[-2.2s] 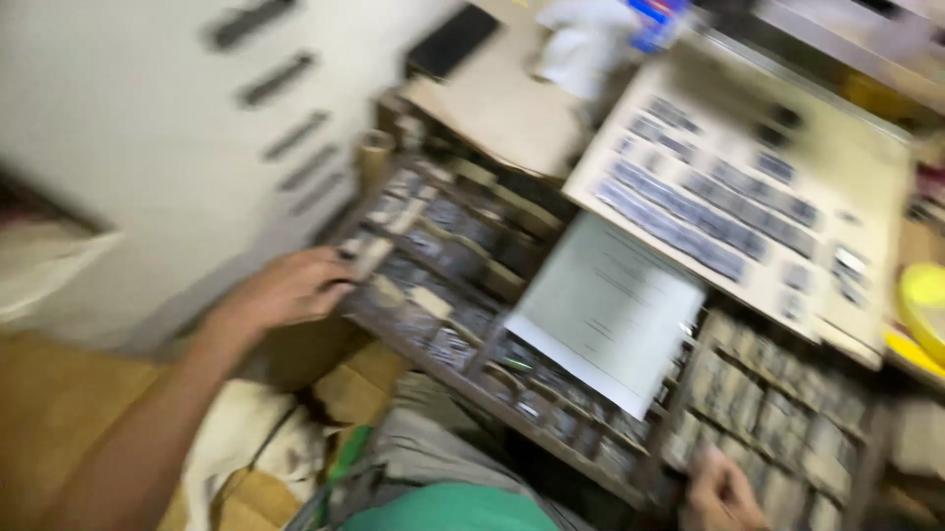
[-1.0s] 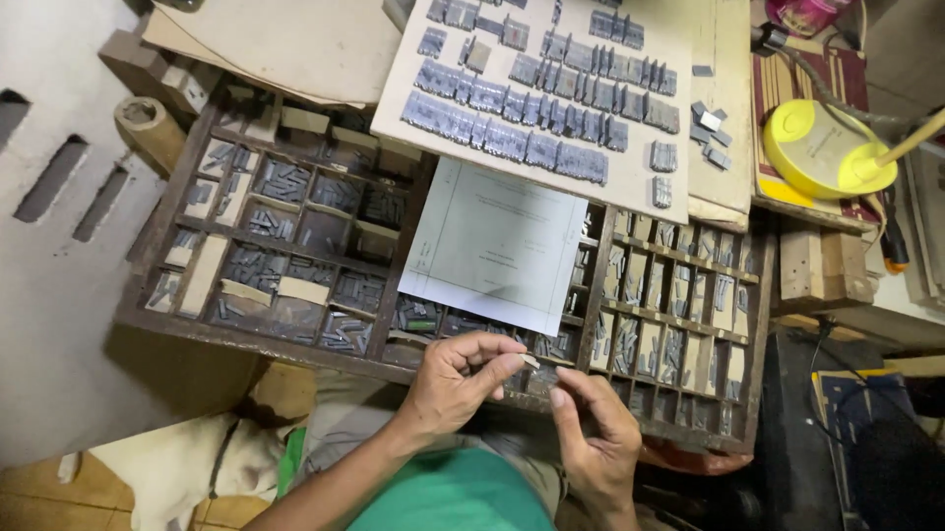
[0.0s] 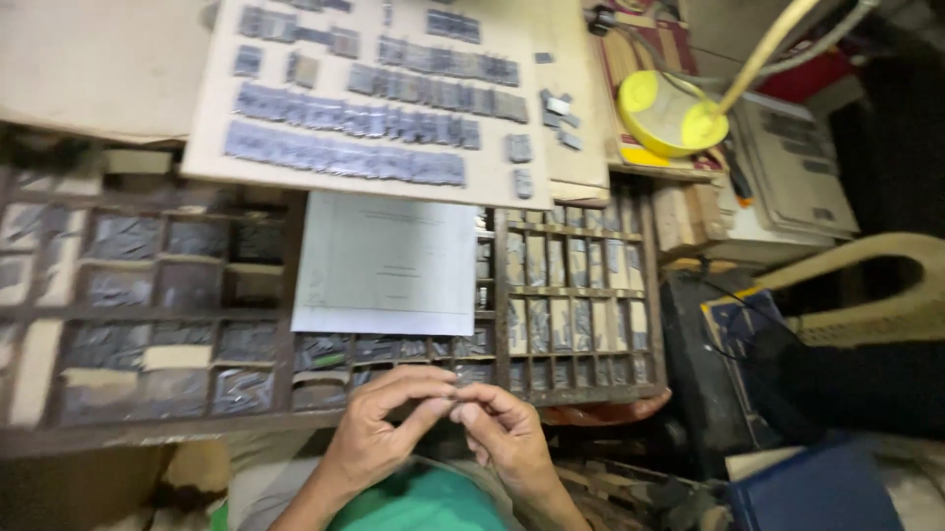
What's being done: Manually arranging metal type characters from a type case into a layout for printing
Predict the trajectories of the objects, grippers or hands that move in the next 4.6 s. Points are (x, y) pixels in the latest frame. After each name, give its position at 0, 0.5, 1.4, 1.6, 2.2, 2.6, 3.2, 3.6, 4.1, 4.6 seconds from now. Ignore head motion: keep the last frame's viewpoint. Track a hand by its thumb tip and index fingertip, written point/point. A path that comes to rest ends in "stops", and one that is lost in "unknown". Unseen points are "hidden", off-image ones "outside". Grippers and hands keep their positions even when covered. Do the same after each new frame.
small stack of metal type: (453, 395) (444, 374) (439, 367) (442, 367) (502, 382) (524, 395) (487, 387) (473, 371) (467, 370) (474, 372)
thin metal type piece: hidden hidden (650, 276) (597, 332) (573, 373) (540, 388) hidden hidden hidden hidden
left hand: (445, 399)/(452, 390) (434, 390)/(448, 365) (429, 382)/(442, 359) (437, 382)/(446, 358) (491, 396)/(509, 375) (508, 404)/(525, 383) (464, 400)/(491, 377) (473, 375)/(478, 367) (468, 378)/(470, 350) (472, 384)/(474, 362)
right hand: (470, 407)/(464, 392) (652, 280)/(645, 267) (645, 282)/(638, 281) (598, 338)/(597, 320) (580, 379)/(576, 369) (558, 392)/(546, 386) (620, 359)/(610, 341) (645, 344)/(644, 336) (642, 346)/(640, 334) (646, 348)/(648, 345)

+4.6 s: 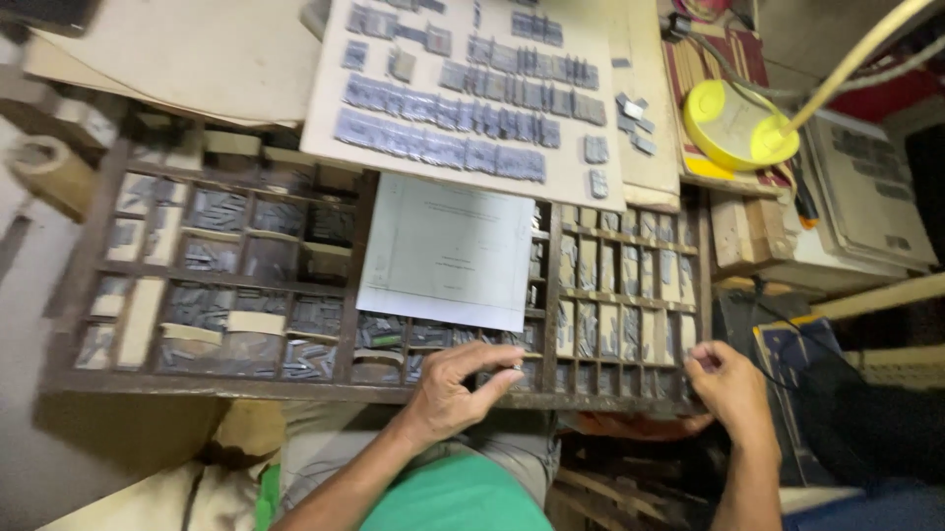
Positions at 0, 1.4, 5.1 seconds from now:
thin metal type piece: (691, 354) (541, 365) hidden
left hand: (518, 375)/(522, 354) (524, 379)/(520, 353) (232, 254)/(192, 216)
right hand: (689, 362)/(691, 360) (552, 379)/(544, 367) unknown

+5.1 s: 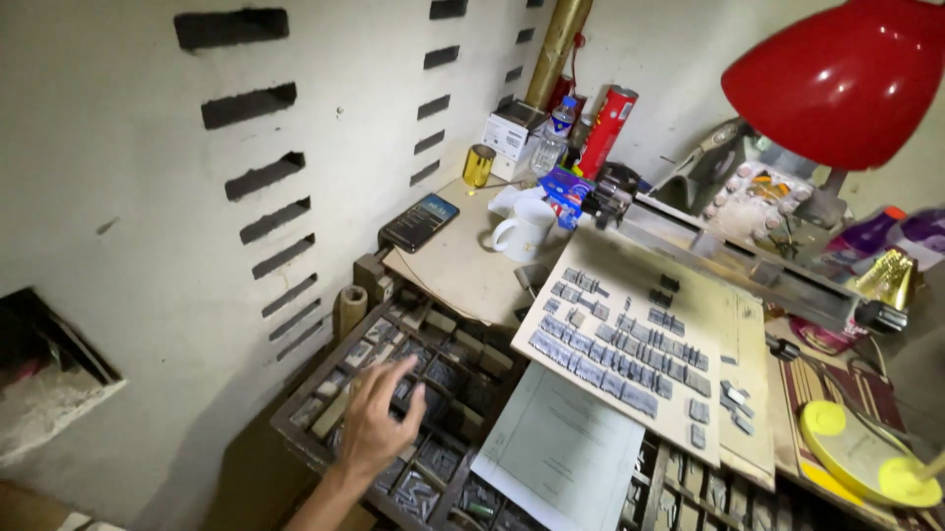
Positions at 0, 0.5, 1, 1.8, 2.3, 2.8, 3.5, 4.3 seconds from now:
thin metal type piece: hidden hidden (391, 400) (388, 399) outside hidden hidden hidden
left hand: (422, 392)/(415, 360) (412, 422)/(409, 390) (387, 410)/(389, 391) (387, 408)/(389, 390) outside outside outside outside

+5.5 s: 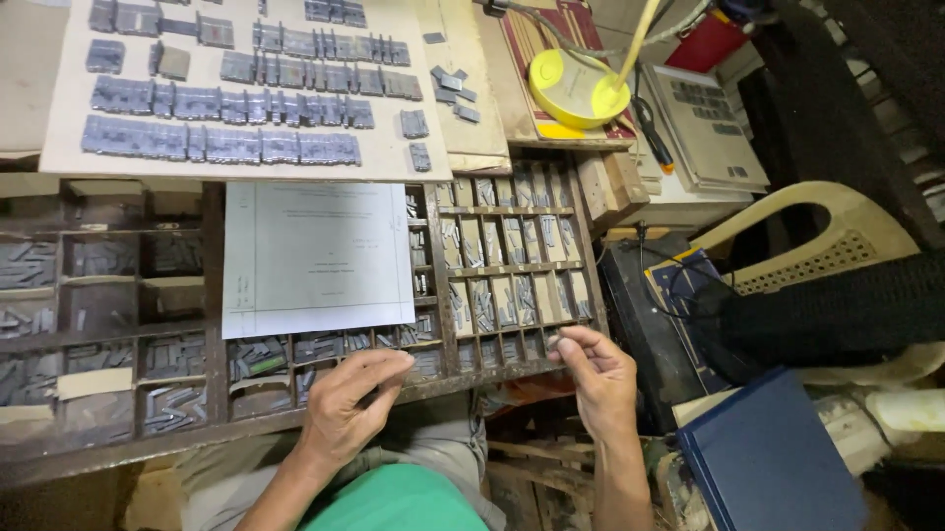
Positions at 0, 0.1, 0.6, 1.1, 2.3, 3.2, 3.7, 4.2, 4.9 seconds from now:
small stack of metal type: (408, 369) (409, 364) (460, 383) (404, 362) (389, 362) (415, 384) (416, 388) (416, 390) (391, 369)
left hand: (397, 382)/(408, 360) (400, 376)/(409, 359) (448, 407)/(457, 383) (390, 379)/(406, 356) (396, 371)/(389, 340) (411, 396)/(412, 372) (416, 397)/(409, 365) (414, 398)/(410, 376) (385, 380)/(395, 360)
right hand: (563, 344)/(561, 331) (563, 350)/(558, 342) (468, 383)/(463, 386) (517, 316)/(508, 308) (473, 365)/(470, 351) (429, 387)/(422, 388) (433, 392)/(418, 393) (433, 396)/(421, 395) (478, 224)/(464, 201)

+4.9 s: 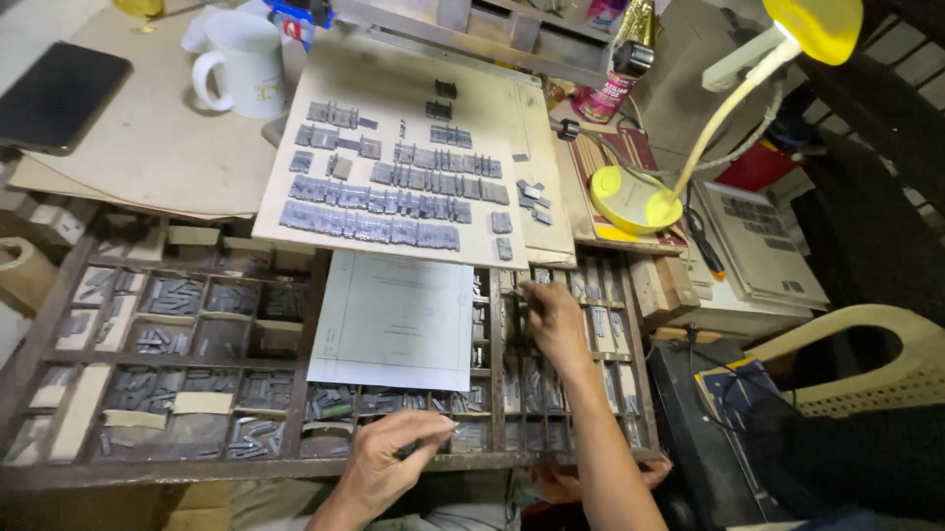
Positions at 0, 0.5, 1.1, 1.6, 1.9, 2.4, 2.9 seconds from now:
small stack of metal type: (447, 432) (450, 435) (451, 432) (447, 438) (450, 439) (480, 457) (479, 460)
thin metal type piece: hidden hidden hidden (521, 278) (520, 403) (523, 451) hidden
left hand: (439, 443)/(453, 424) (438, 445)/(455, 426) (447, 443)/(456, 426) (439, 442)/(451, 428) (451, 446)/(455, 432) (475, 473)/(482, 449) (474, 477)/(475, 448)
right hand: (535, 308)/(524, 287) (530, 290)/(524, 276) (514, 285)/(513, 285) (518, 283)/(518, 283) (524, 410)/(522, 397) (535, 458)/(529, 449) (489, 469)/(482, 455)

